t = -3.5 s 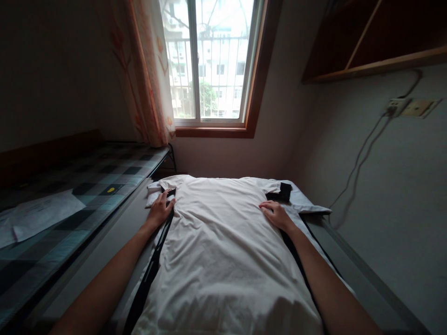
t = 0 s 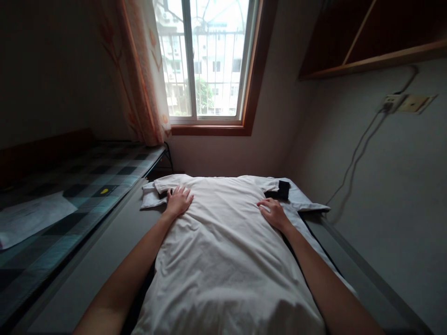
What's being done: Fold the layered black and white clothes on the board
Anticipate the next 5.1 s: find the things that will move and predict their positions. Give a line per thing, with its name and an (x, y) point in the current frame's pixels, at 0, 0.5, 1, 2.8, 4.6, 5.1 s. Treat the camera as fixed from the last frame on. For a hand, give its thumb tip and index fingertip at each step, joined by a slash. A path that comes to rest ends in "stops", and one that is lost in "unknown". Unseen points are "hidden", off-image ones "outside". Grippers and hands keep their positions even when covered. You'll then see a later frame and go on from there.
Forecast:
stack of black and white T-shirts: (223, 247) (223, 247) (224, 247) (202, 238) (215, 231) (215, 233)
left hand: (191, 195)/(192, 191) (175, 209)/(172, 208) (181, 210)/(172, 210) (130, 230)/(122, 232) (136, 216)/(128, 206) unknown
right hand: (260, 207)/(256, 206) (260, 207)/(256, 206) (260, 207)/(256, 206) (256, 186)/(263, 183) (279, 193)/(284, 197) unknown

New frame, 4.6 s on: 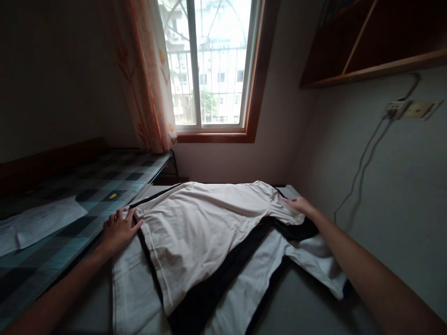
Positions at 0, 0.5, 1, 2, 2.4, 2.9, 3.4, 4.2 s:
stack of black and white T-shirts: (217, 237) (216, 239) (216, 241) (219, 240) (209, 240) (207, 238) (212, 235) (219, 242)

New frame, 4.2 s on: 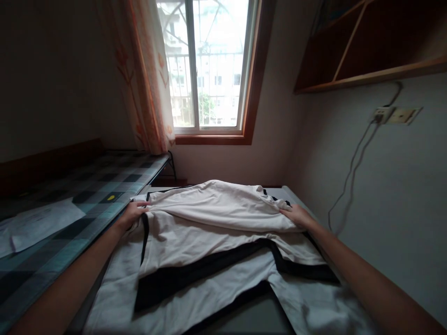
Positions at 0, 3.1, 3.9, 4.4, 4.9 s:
stack of black and white T-shirts: (218, 242) (222, 239) (226, 232) (224, 233) (222, 231)
left hand: (151, 209)/(152, 205) (163, 198)/(167, 193) (167, 196)/(157, 185) (169, 219)/(157, 204) (165, 215)/(169, 213)
right hand: (278, 209)/(283, 211) (267, 191)/(269, 188) (280, 207)/(284, 195) (288, 219)/(291, 210) (285, 218)/(282, 210)

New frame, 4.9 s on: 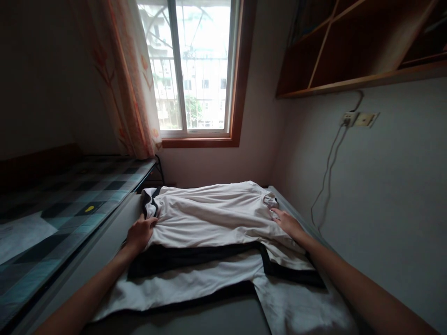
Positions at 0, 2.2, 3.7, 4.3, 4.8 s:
stack of black and white T-shirts: (213, 235) (212, 243) stops
left hand: (152, 224)/(156, 221) (133, 244)/(131, 249) (116, 249)/(106, 241) (168, 216)/(168, 209) (165, 223)/(165, 213)
right hand: (273, 218)/(270, 210) (295, 241)/(293, 220) (298, 252)/(292, 240) (246, 211)/(246, 201) (251, 215)/(250, 208)

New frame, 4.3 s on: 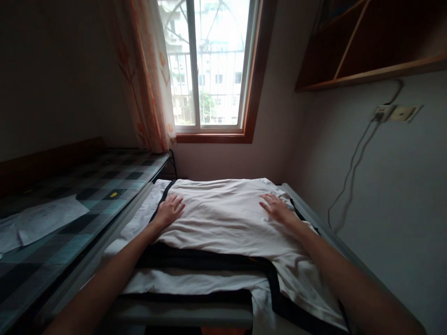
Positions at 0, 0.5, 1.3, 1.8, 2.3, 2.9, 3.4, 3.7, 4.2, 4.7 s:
left hand: (182, 205)/(182, 199) (179, 211)/(180, 203) (166, 210)/(161, 213) (166, 220)/(161, 208) (184, 219)/(186, 213) (189, 222)/(193, 214) (193, 230)/(197, 216) (193, 230)/(197, 216) unknown
right hand: (258, 205)/(258, 196) (263, 210)/(262, 203) (266, 209)/(264, 203) stops

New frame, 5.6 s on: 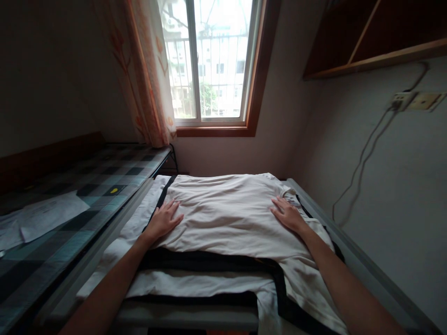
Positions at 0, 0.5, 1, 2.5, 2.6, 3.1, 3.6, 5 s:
stack of black and white T-shirts: (225, 233) (226, 233) (227, 232) (224, 233) (224, 233) (221, 227) (219, 213) (218, 223)
left hand: (181, 215)/(180, 203) (160, 207)/(145, 203) (148, 206)/(139, 211) (157, 223)/(157, 210) (157, 226)/(165, 215) (163, 212)/(170, 206) (166, 195)/(171, 193) (158, 210)/(161, 206)
right hand: (272, 207)/(271, 200) (310, 210)/(309, 210) (301, 214)/(308, 219) (292, 217)/(291, 203) (292, 219)/(286, 207) (282, 206)/(273, 199) (270, 191)/(264, 186) (284, 207)/(281, 202)

